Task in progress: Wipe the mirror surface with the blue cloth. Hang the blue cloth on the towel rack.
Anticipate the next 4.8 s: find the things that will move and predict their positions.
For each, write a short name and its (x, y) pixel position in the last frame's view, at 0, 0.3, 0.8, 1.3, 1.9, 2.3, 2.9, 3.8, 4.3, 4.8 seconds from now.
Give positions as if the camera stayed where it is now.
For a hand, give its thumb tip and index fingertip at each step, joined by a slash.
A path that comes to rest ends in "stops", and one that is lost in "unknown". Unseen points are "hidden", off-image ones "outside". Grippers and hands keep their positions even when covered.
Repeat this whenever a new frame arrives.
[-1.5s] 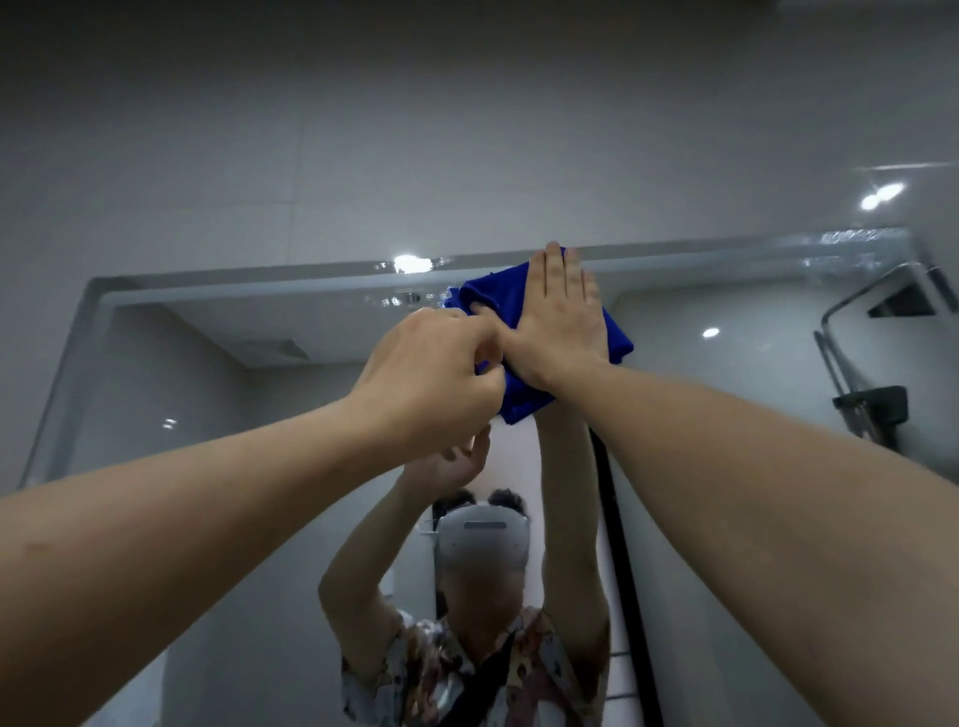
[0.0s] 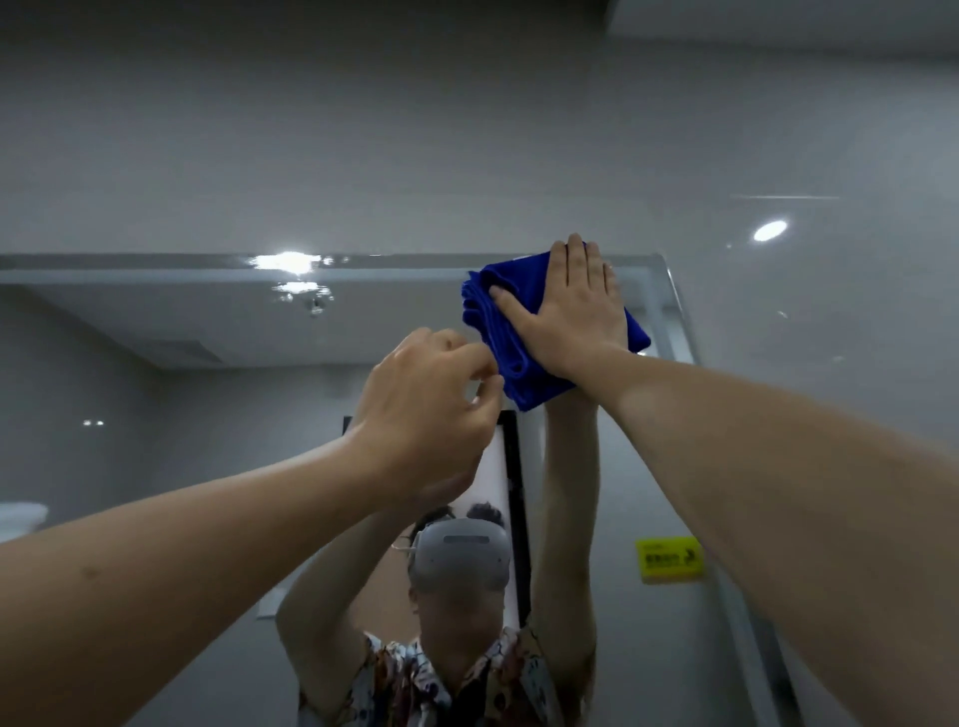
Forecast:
blue cloth: (524, 322) (597, 321) (646, 405) (767, 692) outside outside hidden hidden hidden hidden
left hand: (495, 367)/(490, 378) (592, 355)/(581, 362) (631, 409)/(623, 419) (613, 585)/(605, 586) outside outside unknown
right hand: (498, 286)/(567, 238) (578, 280)/(649, 243) (637, 365)/(706, 353) (724, 581)/(794, 611) outside outside unknown

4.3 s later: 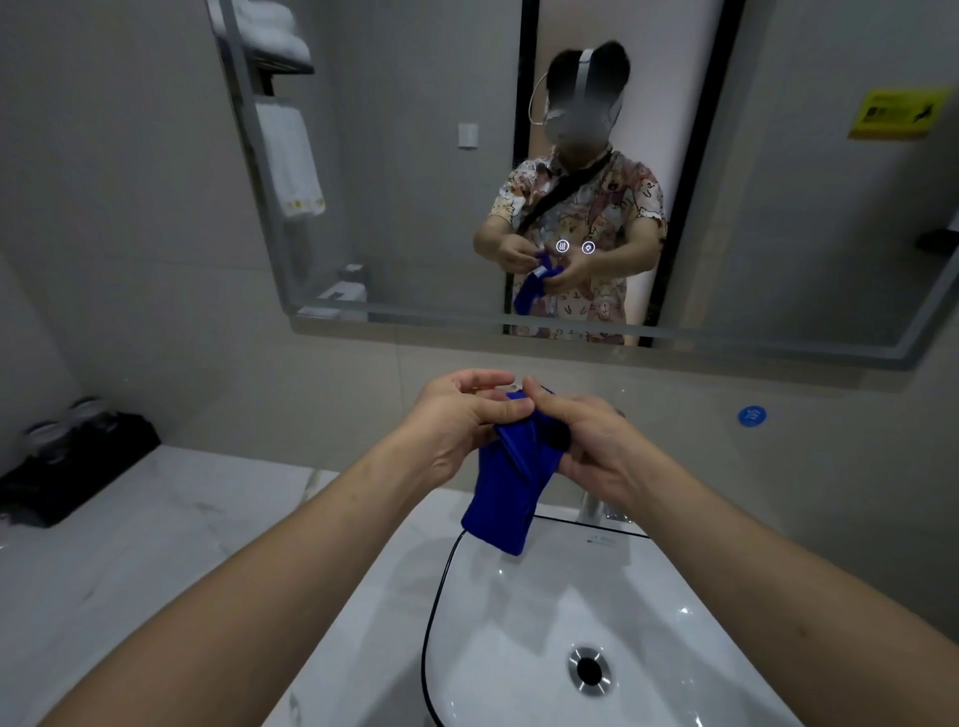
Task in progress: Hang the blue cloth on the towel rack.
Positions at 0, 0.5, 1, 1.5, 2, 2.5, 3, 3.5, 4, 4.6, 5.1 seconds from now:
blue cloth: (512, 472) (517, 454) (530, 460) (498, 456) (456, 466) (415, 470) (331, 446) (9, 571) outside outside outside
left hand: (534, 414)/(519, 384) (508, 395)/(492, 364) (502, 390)/(490, 366) (461, 345)/(442, 324) (464, 306)/(444, 280) (372, 302)/(354, 273) (232, 329)/(239, 329) outside unknown
right hand: (522, 385)/(507, 402) (527, 385)/(516, 400) (526, 412)/(524, 406) (523, 426)/(534, 402) (446, 362)/(450, 361) (396, 356)/(393, 361) (274, 335)/(276, 355) (47, 541)/(38, 518) outside outside outside

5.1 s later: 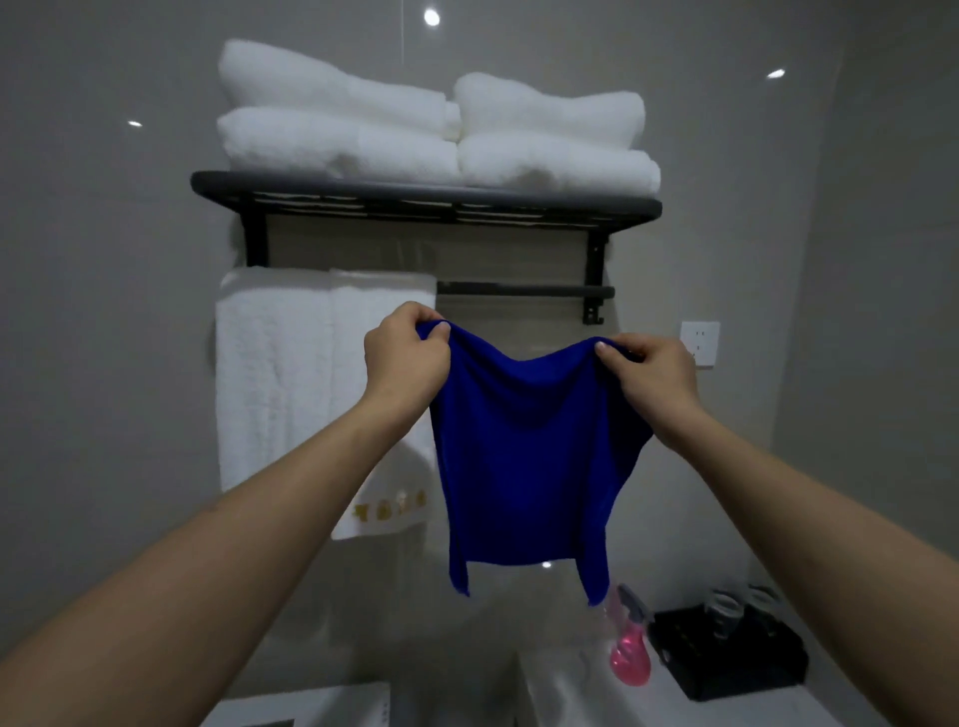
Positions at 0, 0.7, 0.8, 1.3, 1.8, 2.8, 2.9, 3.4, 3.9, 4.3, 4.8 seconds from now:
blue cloth: (527, 450) (518, 352) (520, 348) (512, 358) (519, 352) (530, 344) (528, 345) (514, 332) (519, 329) stops
left hand: (433, 319)/(444, 319) (463, 265)/(465, 262) (464, 274)/(473, 273) (459, 274)/(463, 280) (456, 276)/(461, 285) (491, 331)/(490, 316) (485, 328)/(485, 313) (463, 378)/(463, 368) (469, 301)/(461, 317) (449, 308)/(443, 321) (443, 322)/(442, 335)
right hand: (601, 338)/(594, 339) (561, 267)/(578, 263) (561, 273)/(578, 262) (589, 286)/(579, 294) (591, 310)/(600, 309) (558, 343)/(568, 341) (557, 350)/(564, 346) (555, 387)/(558, 376) (585, 297)/(582, 310) (599, 307)/(602, 316) (600, 363)/(600, 366)

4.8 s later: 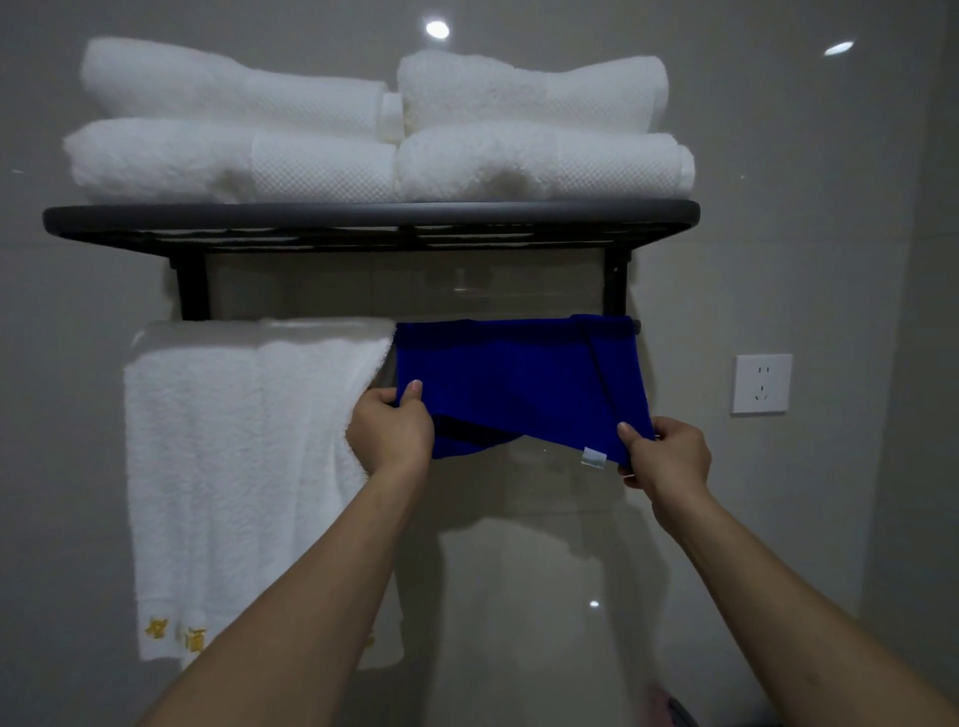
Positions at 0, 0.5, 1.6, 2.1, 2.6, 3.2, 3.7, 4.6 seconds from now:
blue cloth: (518, 381) (523, 383) (526, 382) (519, 386) (538, 398) (534, 398) (532, 398) (530, 388)
left hand: (408, 380)/(409, 396) (416, 389)/(418, 403) (456, 392)/(453, 393) (455, 364)/(423, 369) (436, 348)/(447, 369) (446, 351)/(448, 387) (419, 403)/(429, 400) (402, 379)/(431, 384)
right hand: (626, 424)/(627, 427) (636, 436)/(635, 445) (638, 425)/(632, 412) (619, 362)/(613, 375) (657, 330)/(655, 344) (617, 364)/(604, 374) (671, 358)/(630, 368) (658, 366)/(626, 387)

